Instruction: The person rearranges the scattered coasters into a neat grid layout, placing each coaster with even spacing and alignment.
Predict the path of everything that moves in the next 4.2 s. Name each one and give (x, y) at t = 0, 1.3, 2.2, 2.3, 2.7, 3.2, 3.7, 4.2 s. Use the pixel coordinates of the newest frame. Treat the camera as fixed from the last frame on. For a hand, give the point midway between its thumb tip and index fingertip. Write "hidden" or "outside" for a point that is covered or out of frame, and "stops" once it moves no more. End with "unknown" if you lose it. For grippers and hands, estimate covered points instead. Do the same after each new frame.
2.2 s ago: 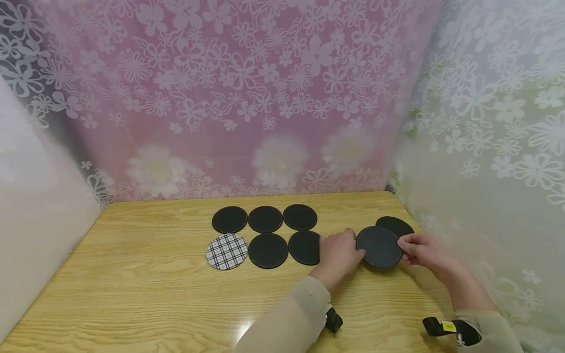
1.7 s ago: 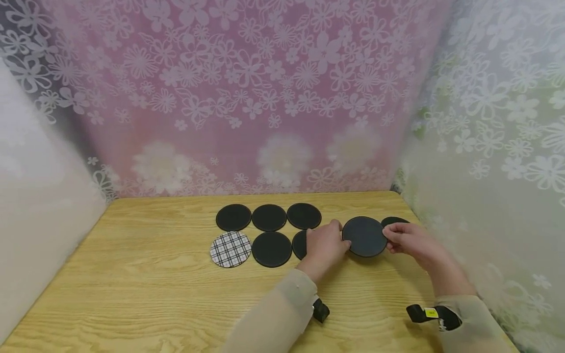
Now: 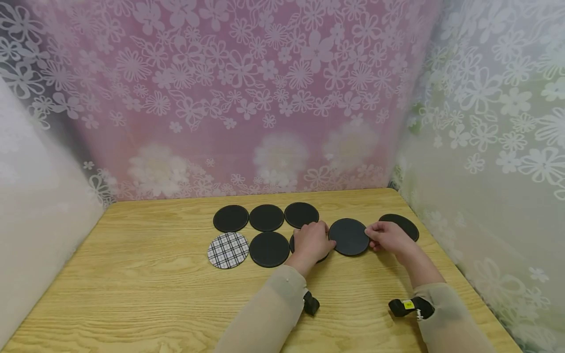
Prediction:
left hand: (337, 239) (337, 239) (336, 238) (336, 238) (336, 238) (340, 231) (356, 221) (364, 219)
right hand: (372, 232) (369, 237) (369, 239) (369, 238) (369, 238) (374, 232) (396, 228) (411, 226)

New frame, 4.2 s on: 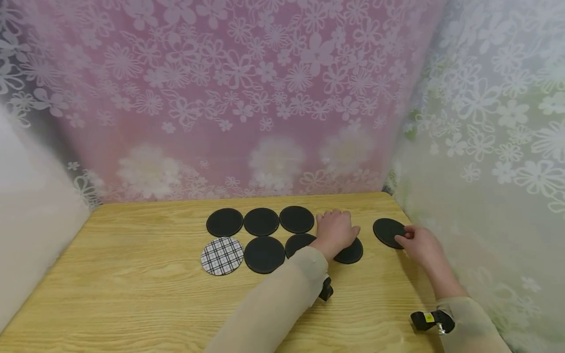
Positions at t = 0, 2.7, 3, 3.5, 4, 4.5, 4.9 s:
round black coaster: (390, 233) (392, 245) (392, 244) (393, 239) (382, 231) (366, 223) (354, 220)
left hand: (360, 224) (379, 246) (379, 246) (382, 239) (373, 231) (355, 223) (345, 219)
right hand: (406, 232) (415, 246) (417, 243) (419, 238) (408, 229) (389, 220) (377, 217)

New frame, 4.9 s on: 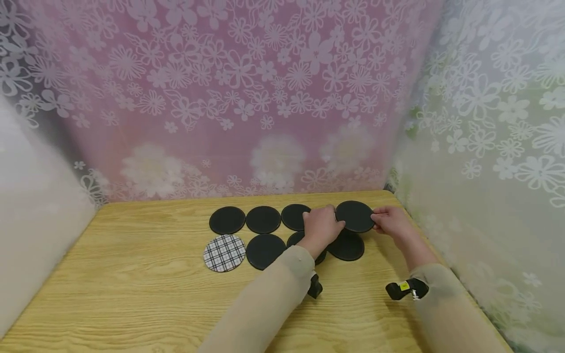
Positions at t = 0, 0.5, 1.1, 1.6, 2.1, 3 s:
round black coaster: (355, 217) (345, 213) (338, 212) (335, 211) (333, 212) (331, 215)
left hand: (346, 217) (336, 214) (330, 214) (328, 215) stops
right hand: (378, 214) (367, 210) (359, 209) (356, 208) (353, 210) (350, 214)

